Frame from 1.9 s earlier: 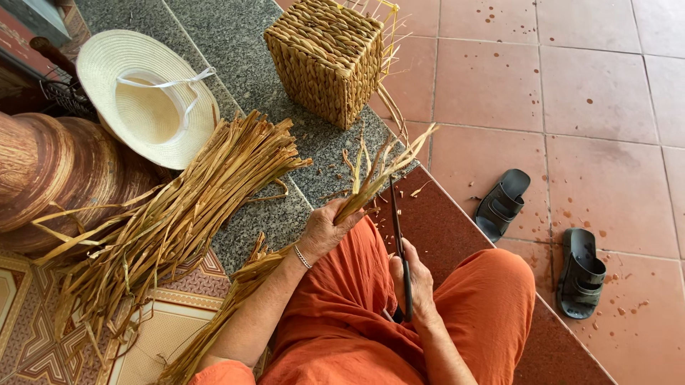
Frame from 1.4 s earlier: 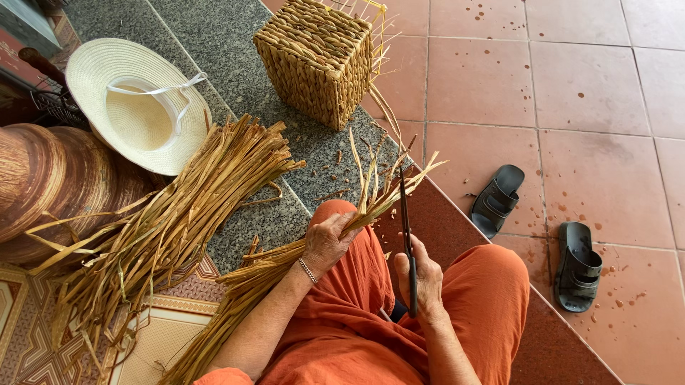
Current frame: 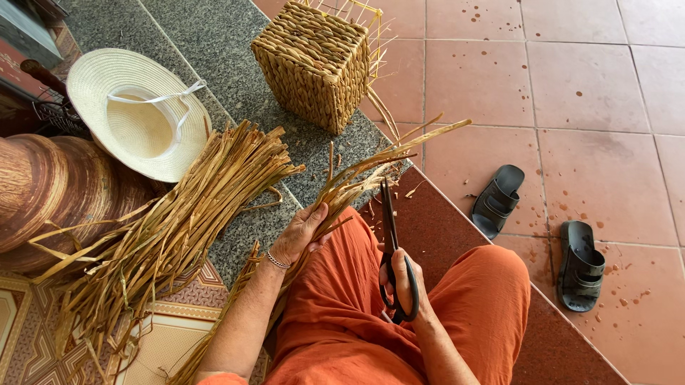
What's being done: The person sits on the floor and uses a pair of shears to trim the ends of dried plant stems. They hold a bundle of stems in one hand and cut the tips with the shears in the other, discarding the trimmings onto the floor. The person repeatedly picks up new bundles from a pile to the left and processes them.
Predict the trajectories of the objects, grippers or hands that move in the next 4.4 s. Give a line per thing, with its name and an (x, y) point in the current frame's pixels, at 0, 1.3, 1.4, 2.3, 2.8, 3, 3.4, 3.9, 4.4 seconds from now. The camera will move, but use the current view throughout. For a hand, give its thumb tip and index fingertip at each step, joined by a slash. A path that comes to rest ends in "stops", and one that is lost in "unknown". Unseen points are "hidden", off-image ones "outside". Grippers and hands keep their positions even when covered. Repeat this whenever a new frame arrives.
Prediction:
black metal shears: (393, 251) (387, 252) (384, 252) (397, 249) (404, 246) (415, 244) (418, 240) (417, 239) (425, 238)
bundle of dried stems: (303, 233) (306, 233) (304, 231) (315, 240) stops
left hand: (324, 206)/(339, 213) (326, 208)/(344, 211) (324, 201)/(336, 220) (343, 218)/(358, 217) (339, 216)/(357, 218) (336, 212)/(349, 219) (336, 214)/(349, 217) (334, 214)/(350, 212) (338, 221)/(353, 214)
right hand: (400, 251)/(381, 248) (389, 256)/(379, 247) (388, 255)/(379, 251) (419, 246)/(381, 247) (409, 248)/(386, 252) (426, 243)/(399, 238) (433, 239)/(404, 237) (424, 243)/(404, 238) (430, 239)/(412, 235)

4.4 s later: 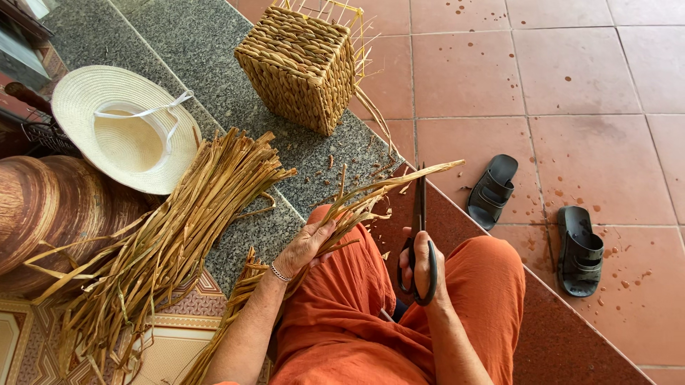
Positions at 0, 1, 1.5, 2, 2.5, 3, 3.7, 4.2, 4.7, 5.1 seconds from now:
black metal shears: (420, 233) (400, 239) (411, 237) (389, 249) (386, 248) (390, 251) (408, 241) (378, 245) (397, 241) (413, 235)
bundle of dried stems: (307, 243) (298, 243) (295, 243) (293, 240) (296, 241) (279, 230) (283, 236) (281, 238) (295, 244) (297, 237)
left hand: (332, 223)/(347, 215) (313, 212)/(321, 238) (307, 213)/(323, 233) (302, 209)/(317, 230) (306, 211)/(322, 232) (274, 198)/(306, 198) (280, 206)/(313, 210) (277, 212)/(310, 216) (300, 218)/(327, 224) (298, 210)/(331, 213)
right hand: (424, 234)/(407, 231) (409, 237)/(388, 240) (416, 238)/(394, 244) (380, 253)/(387, 239) (383, 252)/(383, 249) (396, 254)/(378, 252) (417, 244)/(389, 246) (394, 248)/(368, 245) (406, 243)/(380, 249) (429, 233)/(393, 235)

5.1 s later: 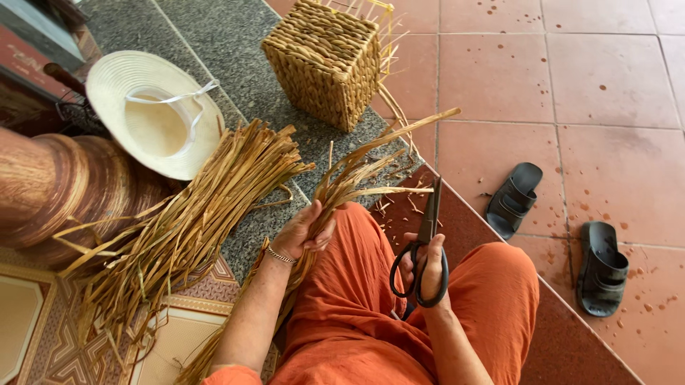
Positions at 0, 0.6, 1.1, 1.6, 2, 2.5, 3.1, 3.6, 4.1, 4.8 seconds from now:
black metal shears: (426, 236) (423, 235) (413, 230) (413, 229) (402, 226) (404, 221) (402, 226) (392, 227) (383, 229) (402, 223)
bundle of dried stems: (310, 230) (224, 204) (164, 338) (210, 337) hidden hidden hidden hidden hidden hidden
bundle of dried stems: hidden hidden hidden hidden hidden hidden (242, 248) (255, 260) (296, 277) (320, 281)
left hand: (312, 204)/(345, 209) (242, 179)/(250, 192) (111, 355)/(130, 337) (175, 352)/(203, 372) (227, 261)/(218, 260) (233, 226)/(205, 192) (259, 237)/(253, 233) (283, 241)/(277, 230) (322, 276)/(322, 247) (364, 275)/(363, 227)
right hand: (443, 236)/(405, 235) (438, 227)/(406, 236) (426, 220)/(398, 231) (425, 220)/(398, 231) (406, 227)/(393, 226) (404, 224)/(394, 223) (397, 227)/(390, 227) (396, 227)/(380, 228) (402, 237)/(371, 230) (378, 245)/(375, 239)

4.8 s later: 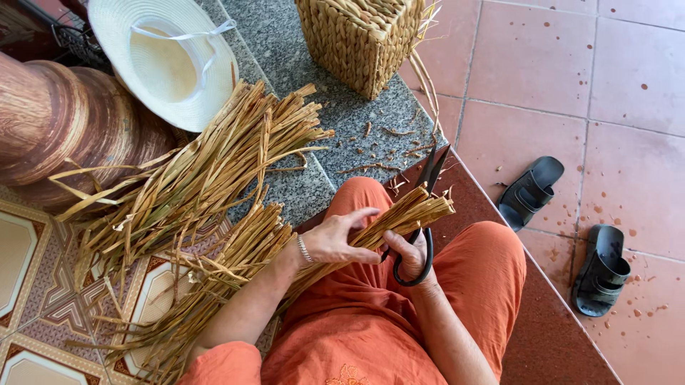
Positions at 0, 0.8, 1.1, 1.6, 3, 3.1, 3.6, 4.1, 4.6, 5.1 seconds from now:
black metal shears: (418, 214) (419, 216) (409, 223) (408, 227) (466, 219) (458, 216) (470, 219) (465, 219) (469, 214) (448, 218)
bundle of dried stems: (326, 260) (324, 238) (327, 235) (332, 237) (341, 247) (342, 247) (343, 250) (332, 244) (335, 250) (333, 243)
left hand: (375, 263)/(377, 212) (361, 212)/(361, 207) (362, 211)/(360, 199) (367, 215)/(366, 206) (382, 237)/(384, 234) (384, 239)/(386, 234) (387, 248)/(387, 219) (367, 222)/(374, 223) (375, 238)/(380, 234) (370, 225)/(376, 209)
right hand: (390, 233)/(387, 226) (418, 223)/(405, 212) (409, 232)/(399, 215) (408, 233)/(398, 221) (421, 223)/(447, 206) (412, 222)/(440, 205) (429, 217)/(454, 206) (446, 217)/(451, 209) (443, 216)/(457, 202) (435, 225)/(435, 210)

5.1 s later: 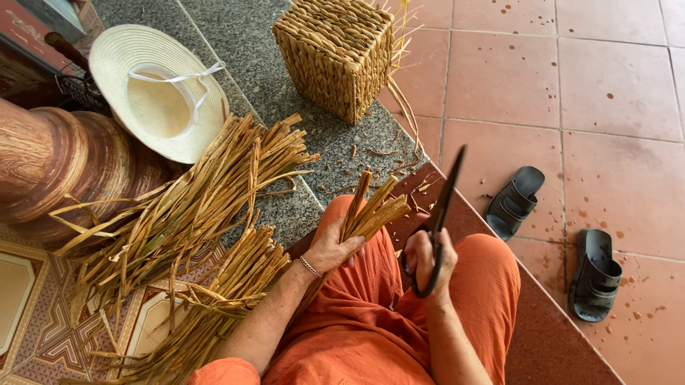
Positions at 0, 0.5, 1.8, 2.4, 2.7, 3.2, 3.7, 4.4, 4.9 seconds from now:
black metal shears: (435, 225) (388, 238) (391, 235) (400, 234) (383, 243) (386, 237) (386, 237) (418, 229) (392, 236)
left hand: (361, 238)/(366, 222) (356, 223)/(350, 206) (351, 217)/(365, 215) (356, 221)/(361, 214) (365, 225)/(349, 195) (364, 232)/(353, 198) (367, 231)/(359, 204) (351, 219)/(353, 212) (341, 218)/(349, 207)
right hand: (422, 233)/(421, 219) (382, 247)/(383, 227) (392, 244)/(387, 224) (394, 241)/(388, 233) (376, 250)/(384, 227) (375, 247)/(393, 224) (378, 248)/(388, 226) (417, 237)/(403, 224) (393, 249)/(385, 227)

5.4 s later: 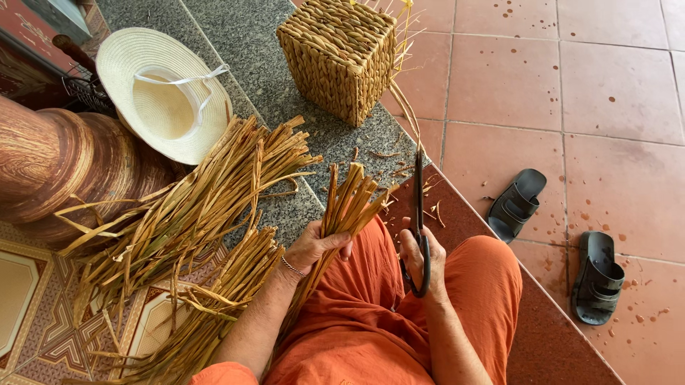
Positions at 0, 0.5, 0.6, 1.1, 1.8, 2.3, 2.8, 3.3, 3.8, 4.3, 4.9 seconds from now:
black metal shears: (417, 225) (444, 217) (444, 215) (441, 219) (428, 230) (377, 228) (404, 218) (434, 226) (414, 231) (420, 234) (454, 231)
bundle of dried stems: (317, 257) (327, 270) (329, 272) (301, 235) (191, 127) (321, 212) (313, 265) (340, 269) (335, 266) (342, 265) (318, 234)
left hand: (345, 237)/(352, 240) (371, 266)/(377, 252) (370, 273)/(377, 251) (339, 211)/(345, 213) (150, 110)/(171, 98) (275, 196)/(291, 198) (268, 261)/(288, 263) (280, 270)/(289, 270) (293, 331)/(287, 342) (379, 271)/(373, 218) (355, 220)/(353, 218)
right hand: (405, 232)/(406, 221) (417, 228)/(428, 205) (418, 230)/(429, 206) (419, 226)/(429, 208) (413, 240)/(410, 221) (359, 254)/(361, 220) (387, 225)/(390, 210) (405, 221)/(412, 213) (386, 228)/(407, 220) (384, 232)/(403, 222) (443, 234)/(443, 217)

